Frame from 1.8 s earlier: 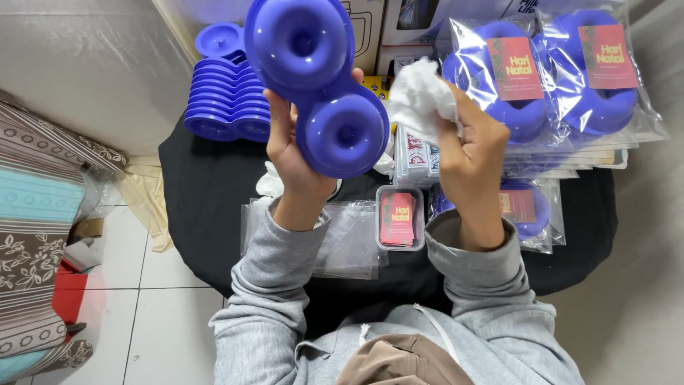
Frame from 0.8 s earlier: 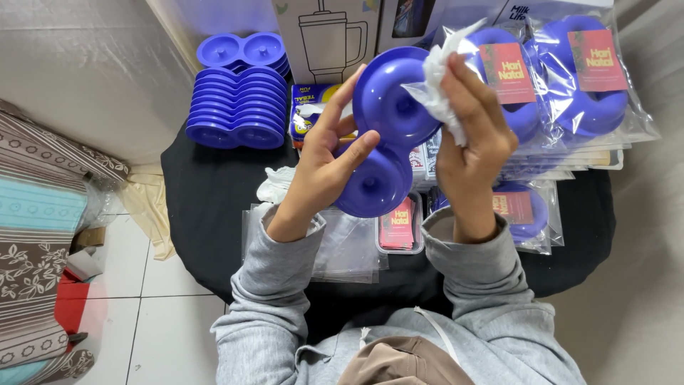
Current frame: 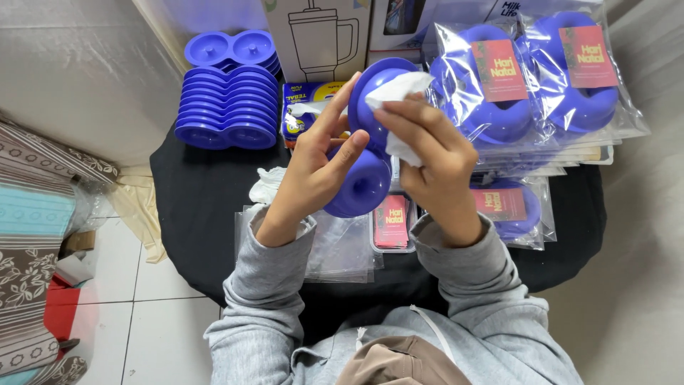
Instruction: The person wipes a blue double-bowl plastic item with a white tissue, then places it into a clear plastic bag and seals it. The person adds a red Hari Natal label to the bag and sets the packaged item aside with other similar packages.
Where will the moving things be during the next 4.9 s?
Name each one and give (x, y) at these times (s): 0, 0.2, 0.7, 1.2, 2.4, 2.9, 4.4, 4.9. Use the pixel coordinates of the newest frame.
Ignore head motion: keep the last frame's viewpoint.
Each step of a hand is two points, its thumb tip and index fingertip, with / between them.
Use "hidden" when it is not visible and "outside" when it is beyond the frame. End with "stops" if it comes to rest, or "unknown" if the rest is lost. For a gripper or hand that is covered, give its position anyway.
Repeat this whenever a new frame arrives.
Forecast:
blue double-bowl plastic mold: (371, 134) (362, 119) (370, 127) (377, 172) (371, 140) (365, 123) (386, 153) (372, 148)
crumpled white tissue: (398, 109) (380, 133) (374, 130) (402, 126) (429, 100) (447, 111) (452, 83) (421, 107)
left hand: (367, 133)/(357, 75) (347, 119)/(340, 65) (355, 123)/(352, 74) (396, 184)/(384, 120) (350, 142)/(353, 86) (307, 114)/(336, 65) (362, 150)/(364, 98) (361, 144)/(361, 94)
right hand: (414, 130)/(379, 113) (395, 144)/(364, 141) (374, 144)/(362, 135) (394, 128)/(398, 114) (433, 101)/(422, 89) (456, 116)/(443, 96) (475, 86)/(460, 80) (439, 105)/(418, 97)

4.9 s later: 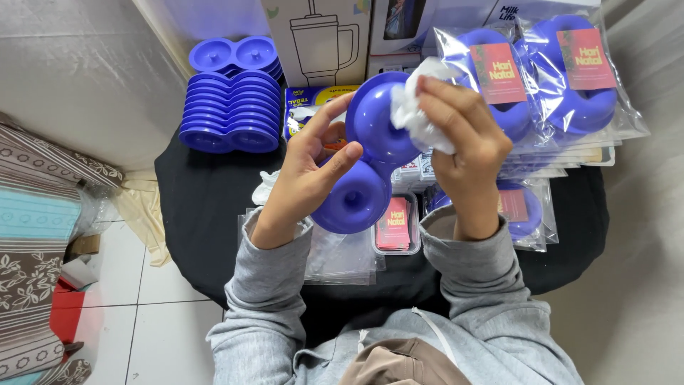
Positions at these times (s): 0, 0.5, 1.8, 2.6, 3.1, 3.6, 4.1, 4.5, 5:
blue double-bowl plastic mold: (372, 150) (370, 154) (378, 167) (379, 119) (340, 134) (370, 160) (334, 132) (336, 131) (315, 119)
crumpled white tissue: (420, 109) (384, 122) (420, 112) (436, 99) (362, 163) (419, 106) (346, 160) (385, 143) (384, 131)
left hand: (361, 145)/(361, 96) (365, 149)/(368, 93) (378, 159)/(380, 104) (374, 131)/(335, 64) (307, 111)/(384, 95) (353, 117)/(388, 87) (331, 106)/(355, 80) (293, 97)/(321, 74) (262, 111)/(295, 86)
right hand: (438, 107)/(417, 99) (393, 133)/(368, 126) (442, 102)/(418, 111) (402, 119)/(416, 141) (368, 153)/(350, 133) (437, 111)/(431, 96) (347, 185)/(334, 167) (386, 146)/(389, 115) (395, 132)/(376, 112)

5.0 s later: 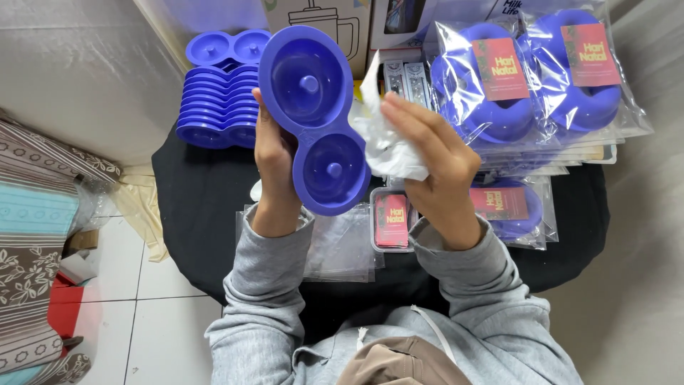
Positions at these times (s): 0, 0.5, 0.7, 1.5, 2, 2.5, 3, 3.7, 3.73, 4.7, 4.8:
blue double-bowl plastic mold: (314, 118) (288, 110) (292, 114) (320, 128) (349, 165) (361, 173) (327, 132) (337, 139) (335, 140) (350, 164) (345, 158)
crumpled white tissue: (385, 132) (318, 215) (381, 169) (380, 136) (433, 95) (379, 129) (363, 160) (333, 172) (337, 172) (379, 116) (379, 122)
left hand: (260, 110)/(293, 84) (251, 97)/(259, 54) (260, 98)/(273, 58) (310, 114)/(339, 83) (340, 108)/(378, 88) (350, 127)/(382, 98) (325, 107)/(357, 73) (319, 106)/(346, 72) (317, 105)/(345, 72) (329, 116)/(366, 89) (315, 111)/(357, 79)
right hand: (397, 132)/(378, 111) (320, 229)/(304, 224) (393, 173)/(376, 170) (391, 148)/(375, 142) (449, 101)/(443, 80) (373, 141)/(360, 124) (354, 175)/(347, 172) (335, 187)/(312, 178) (342, 183)/(323, 176) (394, 128)/(384, 102) (424, 157)/(381, 106)

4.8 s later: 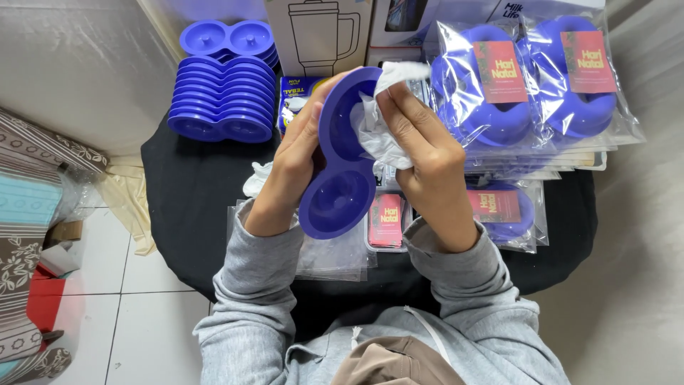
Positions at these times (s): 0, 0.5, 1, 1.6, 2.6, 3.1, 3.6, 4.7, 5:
blue double-bowl plastic mold: (347, 152) (357, 172) (322, 136) (337, 153) (341, 139) (352, 162) (340, 137) (346, 145) (353, 157)
crumpled white tissue: (382, 118) (384, 129) (419, 119) (366, 117) (334, 188) (366, 144) (355, 166) (479, 79) (396, 76)
left hand: (319, 102)/(362, 72) (351, 126)/(379, 104) (333, 109)/(373, 87) (313, 101)/(351, 71) (298, 98)/(337, 60) (330, 112)/(375, 84) (315, 115)/(342, 63) (310, 99)/(354, 66) (331, 107)/(367, 78)
right hand: (424, 154)/(384, 101) (383, 172)/(387, 118) (447, 136)/(420, 99) (374, 135)/(365, 98) (329, 201)/(316, 182) (361, 162)/(345, 136) (377, 190)/(342, 137) (479, 115)/(485, 81) (418, 123)/(381, 95)

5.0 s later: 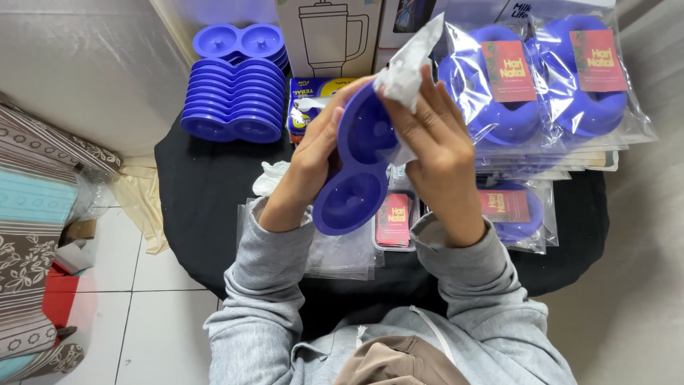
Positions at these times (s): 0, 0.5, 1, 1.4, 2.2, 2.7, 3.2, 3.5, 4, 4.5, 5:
blue double-bowl plastic mold: (361, 156) (356, 150) (351, 134) (371, 145) (309, 113) (308, 114) (303, 112) (324, 119) (298, 111) (290, 105) (330, 122)
crumpled white tissue: (404, 77) (392, 97) (414, 137) (359, 163) (357, 142) (330, 159) (342, 199) (384, 141) (375, 180) (317, 211) (376, 146)
left hand: (341, 107)/(375, 78) (332, 105)/(365, 70) (316, 102)/(349, 56) (361, 127)/(385, 79) (247, 93)/(280, 72) (255, 99)/(283, 75) (247, 130)/(236, 90) (265, 119)/(274, 62) (249, 111)/(250, 79) (227, 104)/(244, 73) (277, 95)/(307, 78)
right hand: (426, 124)/(389, 95) (403, 139)/(369, 102) (444, 134)/(469, 98) (356, 190)/(368, 150) (384, 154)/(341, 150) (346, 167)/(323, 142) (338, 199)/(330, 160) (368, 164)/(410, 113) (377, 188)/(369, 157) (325, 223)/(296, 211) (371, 163)/(369, 136)

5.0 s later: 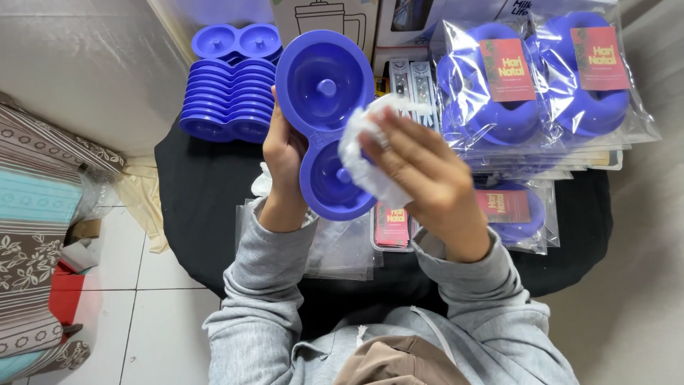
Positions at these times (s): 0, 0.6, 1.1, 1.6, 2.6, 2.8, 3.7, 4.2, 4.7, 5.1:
blue double-bowl plastic mold: (329, 123) (325, 127) (340, 146) (367, 158) (364, 157) (355, 144) (311, 120) (259, 107) (300, 119) (282, 115)
crumpled white tissue: (374, 148) (363, 144) (397, 118) (407, 121) (335, 176) (349, 193) (369, 137) (374, 239) (317, 206) (413, 152)
left hand: (276, 96)/(306, 79) (273, 92)/(310, 75) (303, 96)/(340, 84) (335, 113)/(373, 81) (346, 119)/(382, 96) (321, 100)/(358, 69) (256, 101)/(274, 72) (227, 119)/(222, 76) (255, 134)/(253, 76) (247, 127)/(251, 69)
right hand: (370, 165)/(366, 138) (363, 157)/(349, 130) (393, 125)/(386, 103) (424, 157)/(411, 93) (329, 206)/(319, 177) (349, 218)/(330, 197) (372, 146)/(356, 126) (379, 236)/(369, 234) (306, 227)/(302, 215) (397, 170)/(394, 153)

